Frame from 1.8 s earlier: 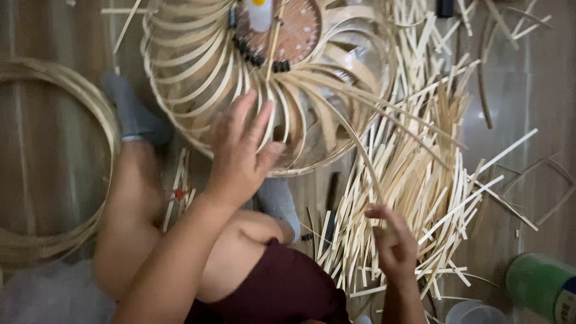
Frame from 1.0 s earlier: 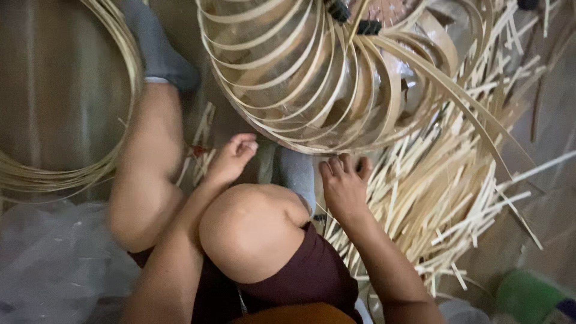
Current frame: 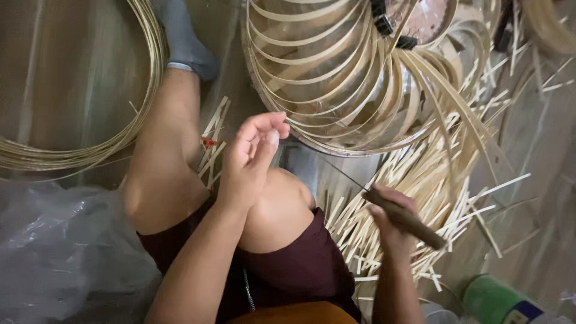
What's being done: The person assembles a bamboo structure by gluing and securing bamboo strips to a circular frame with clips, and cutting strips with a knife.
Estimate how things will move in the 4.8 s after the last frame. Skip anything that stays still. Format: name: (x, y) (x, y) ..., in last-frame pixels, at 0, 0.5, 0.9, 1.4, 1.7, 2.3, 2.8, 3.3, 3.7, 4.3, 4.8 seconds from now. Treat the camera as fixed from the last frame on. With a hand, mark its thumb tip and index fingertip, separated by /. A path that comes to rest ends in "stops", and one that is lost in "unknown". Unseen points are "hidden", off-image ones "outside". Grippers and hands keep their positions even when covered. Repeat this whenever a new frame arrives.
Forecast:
knife with dark wooden handle: (383, 202) (366, 190) (360, 186) (360, 174) (328, 154) (329, 150) (329, 151) (327, 152) (327, 153) (365, 149) (377, 158)
thin bamboo strip: (436, 110) (436, 110) (436, 110) (436, 110) (436, 110) (426, 129) (421, 123) (428, 123) (421, 116) (443, 127) (443, 127)
left hand: (276, 133)/(282, 117) (277, 134)/(279, 120) (281, 138)/(280, 123) (377, 213)/(401, 174) (358, 147)/(367, 131) (355, 135)/(361, 120) (352, 135)/(360, 119) (351, 134)/(359, 121) (353, 136)/(359, 122) (386, 190)/(393, 144) (339, 130)/(347, 114)
right hand: (373, 206)/(385, 195) (350, 191)/(362, 178) (345, 187)/(355, 174) (338, 169)/(344, 153) (422, 187)/(442, 173) (351, 173)/(358, 169) (348, 157)/(351, 157) (348, 155)/(351, 156) (340, 154)/(342, 152) (357, 144)/(354, 134) (349, 155)/(363, 144)

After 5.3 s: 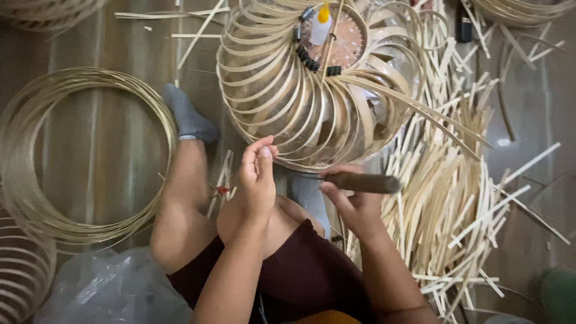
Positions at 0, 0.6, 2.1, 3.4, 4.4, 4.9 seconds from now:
knife with dark wooden handle: (340, 179) (332, 185) (302, 184) (297, 186) (277, 176) (321, 197)
thin bamboo strip: (414, 107) (414, 107) (414, 107) (414, 107) (356, 121) (354, 123)
left hand: (265, 150)/(271, 140) (270, 154)/(275, 144) (321, 185)/(319, 166) (320, 183)/(322, 160) (296, 160)/(302, 147) (349, 191)/(349, 179)
right hand: (325, 185)/(329, 175) (317, 190)/(325, 177) (397, 213)/(404, 199) (446, 142)/(469, 122) (328, 168)/(336, 168) (327, 172)/(333, 164)

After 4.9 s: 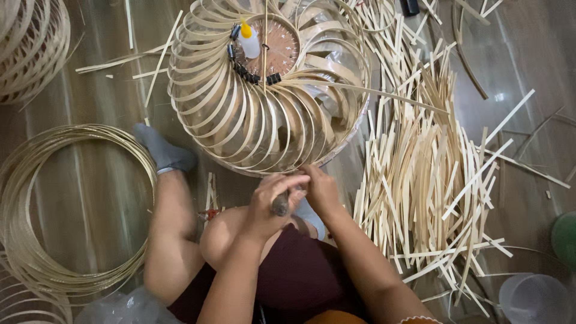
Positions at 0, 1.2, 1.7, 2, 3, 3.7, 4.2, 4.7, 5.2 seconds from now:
knife with dark wooden handle: (281, 204) (323, 176) (319, 174) (318, 175) (312, 175) (249, 181) (252, 184) (252, 183) (285, 193)
thin bamboo strip: (369, 90) (369, 90) (369, 90) (369, 90) (369, 90) (369, 90) (326, 116) (326, 115) hidden
left hand: (305, 193)/(307, 181) (256, 173)/(266, 162) (257, 173)/(267, 162) (256, 173)/(265, 161) (265, 175)/(271, 161) (266, 163)/(270, 151) (265, 164)/(267, 149) (266, 163)/(269, 150) (303, 178)/(310, 166)
right hand: (297, 176)/(301, 168) (312, 178)/(315, 171) (308, 177)/(311, 169) (310, 177)/(311, 170) (301, 180)/(300, 174) (386, 129)/(413, 100) (318, 160)/(321, 160) (313, 160)/(315, 159) (312, 168)/(315, 156)

